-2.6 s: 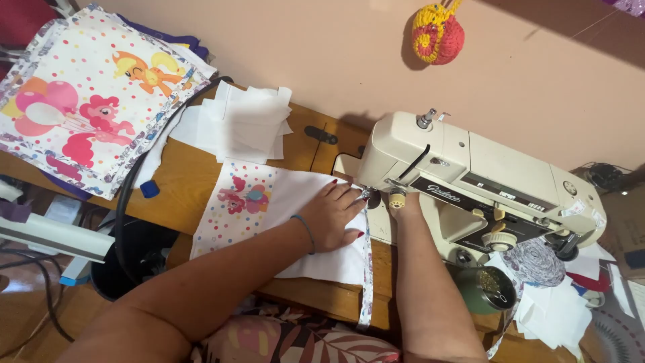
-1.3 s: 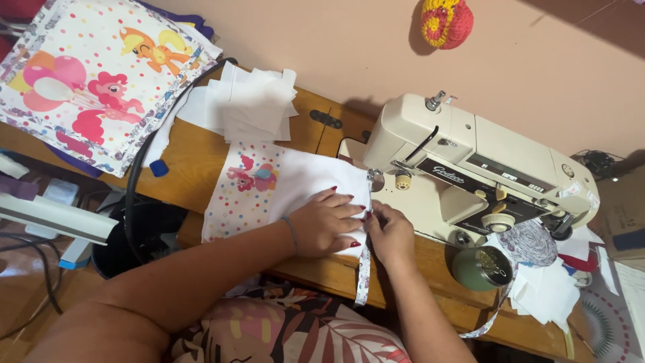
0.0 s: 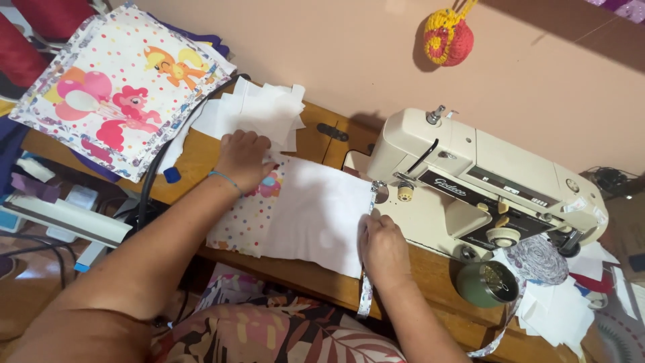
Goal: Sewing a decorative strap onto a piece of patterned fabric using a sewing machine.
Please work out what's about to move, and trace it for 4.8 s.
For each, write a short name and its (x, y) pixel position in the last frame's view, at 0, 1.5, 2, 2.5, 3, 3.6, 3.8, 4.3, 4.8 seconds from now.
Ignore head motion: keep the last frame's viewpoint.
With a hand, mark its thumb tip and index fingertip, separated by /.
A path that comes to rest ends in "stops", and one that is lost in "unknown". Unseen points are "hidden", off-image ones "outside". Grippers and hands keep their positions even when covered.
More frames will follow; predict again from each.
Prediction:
white fabric piece with pony and polka-dot panel: (294, 212) (291, 201) (293, 198) (293, 197) (296, 190) stops
left hand: (273, 166)/(266, 149) (358, 230)/(375, 209) (359, 220)/(375, 203) (354, 230)/(369, 203) (357, 222)/(370, 196) (360, 247)/(368, 210) (361, 235)/(370, 218) (361, 236)/(367, 222) (359, 233)/(369, 210)
right hand: (368, 229)/(366, 225) (368, 230)/(368, 220) (370, 225)/(370, 214) (372, 216)/(373, 205) (374, 210)/(375, 198) (375, 226)/(378, 217) (374, 227)/(376, 217) (376, 226)/(376, 216) (368, 225)/(373, 216)

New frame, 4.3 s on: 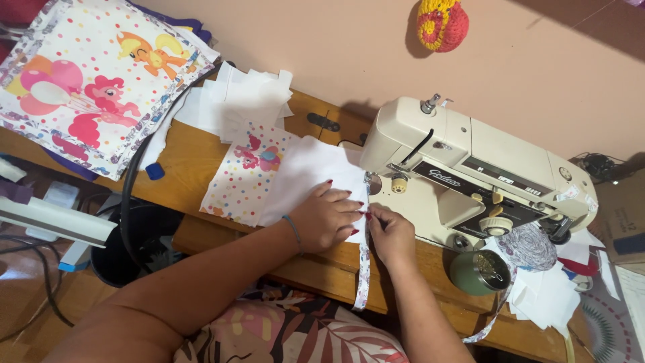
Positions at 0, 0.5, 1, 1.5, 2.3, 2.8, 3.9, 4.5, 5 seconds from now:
white fabric piece with pony and polka-dot panel: (288, 184) (289, 184) (289, 182) (290, 180) (293, 173) (299, 164) stops
patterned decorative strap: (364, 266) (363, 269) (361, 273) (363, 272) (366, 269) (366, 268) (364, 272) (363, 280) (362, 280)
left hand: (354, 230)/(361, 215) (353, 227)/(363, 203) (354, 220)/(369, 197) (352, 217)/(370, 196) (350, 215)/(359, 186) (347, 202)/(359, 178) (348, 218)/(363, 203) (351, 219)/(363, 199) (349, 225)/(364, 205)
right hand: (370, 218)/(369, 208) (362, 218)/(366, 209) (360, 221)/(361, 215) (361, 216)/(363, 209) (364, 204)/(364, 199) (367, 198)/(368, 189) (359, 223)/(367, 213) (359, 223)/(360, 217) (360, 222)/(361, 217)

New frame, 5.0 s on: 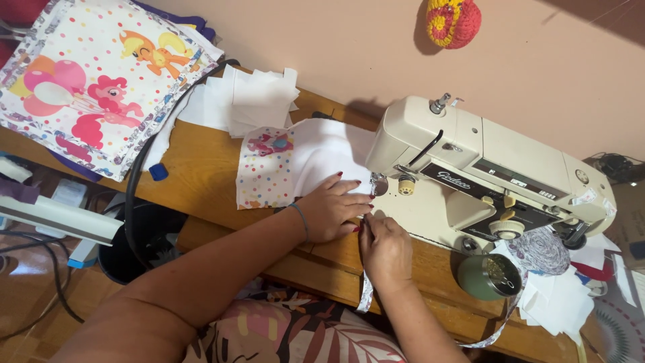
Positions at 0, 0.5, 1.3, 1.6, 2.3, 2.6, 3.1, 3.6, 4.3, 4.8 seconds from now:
patterned decorative strap: (367, 284) (366, 281) (365, 265) (365, 268) (367, 281) (367, 280) (371, 277) stops
left hand: (354, 228)/(370, 208) (353, 228)/(369, 209) (352, 229)/(367, 211) (353, 229)/(368, 209) (352, 229)/(369, 206) (355, 224)/(369, 201) (356, 226)/(374, 193) (358, 213)/(366, 180) (356, 211)/(362, 187) (355, 217)/(364, 190)
right hand: (366, 225)/(367, 220) (361, 238)/(367, 223) (636, 223)/(599, 237) (372, 255)/(378, 231) (362, 226)/(368, 214) (365, 222)/(368, 211) (368, 213)/(370, 203) (369, 208)/(371, 195) stops

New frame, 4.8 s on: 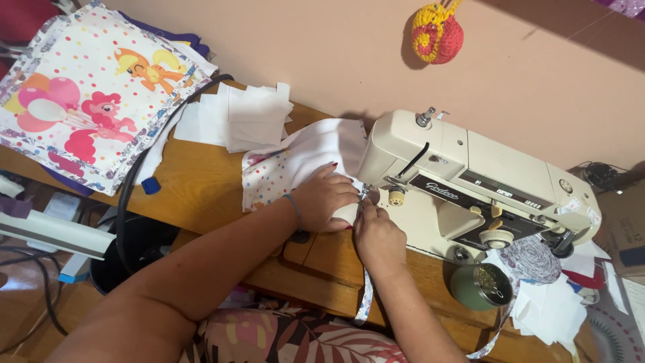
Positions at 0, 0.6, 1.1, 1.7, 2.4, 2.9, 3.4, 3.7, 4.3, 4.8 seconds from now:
patterned decorative strap: (368, 286) (370, 290) (370, 293) (367, 270) stops
green mate cup with metal straw: (481, 286) (481, 286) (481, 286) (481, 286) (481, 286) (481, 286) (481, 286) (481, 286) (443, 332) (385, 362)
left hand: (349, 227)/(357, 200) (352, 233)/(365, 203) (349, 233)/(365, 203) (349, 233)/(364, 205) (349, 234)/(364, 205) (349, 234)/(364, 205) (347, 231)/(365, 205) (346, 229)/(361, 197) (347, 220)/(355, 185) (346, 219)/(354, 185)
right hand: (362, 219)/(367, 202) (359, 218)/(365, 212) (359, 221)/(365, 212) (609, 200)/(623, 188) (590, 221)/(595, 199) (590, 242)/(603, 219) (536, 310)/(558, 290) (464, 293)/(510, 282) outside/(455, 300) (391, 351)/(384, 329)

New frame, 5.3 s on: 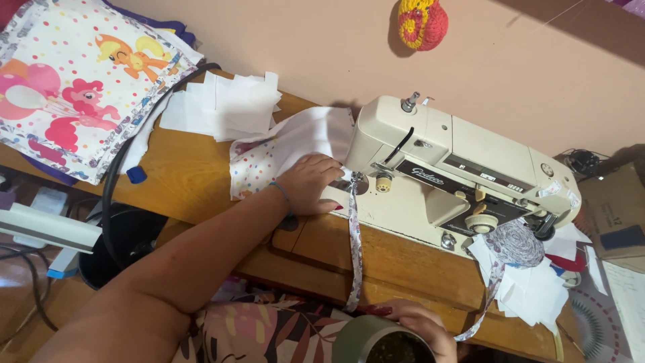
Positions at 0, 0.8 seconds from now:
right hand: (412, 346)/(400, 318) outside/(402, 315)

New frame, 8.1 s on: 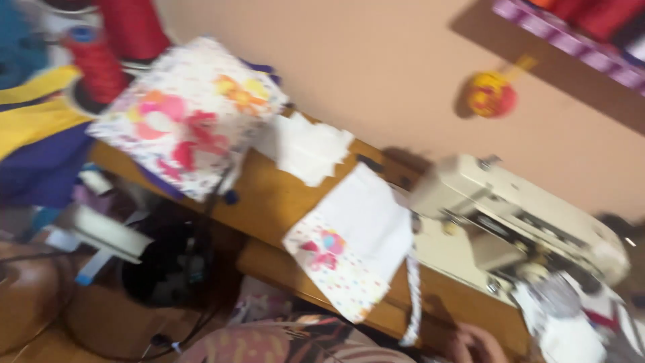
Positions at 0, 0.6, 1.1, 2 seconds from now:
white fabric piece with pony and polka-dot panel: (351, 240) (377, 304) (374, 307) (381, 326)
patterned decorative strap: (414, 292) (414, 292) (414, 292) outside
right hand: (456, 335)/(455, 319) (498, 296)/(484, 291) (488, 311)/(485, 308) (502, 333)/(495, 326)

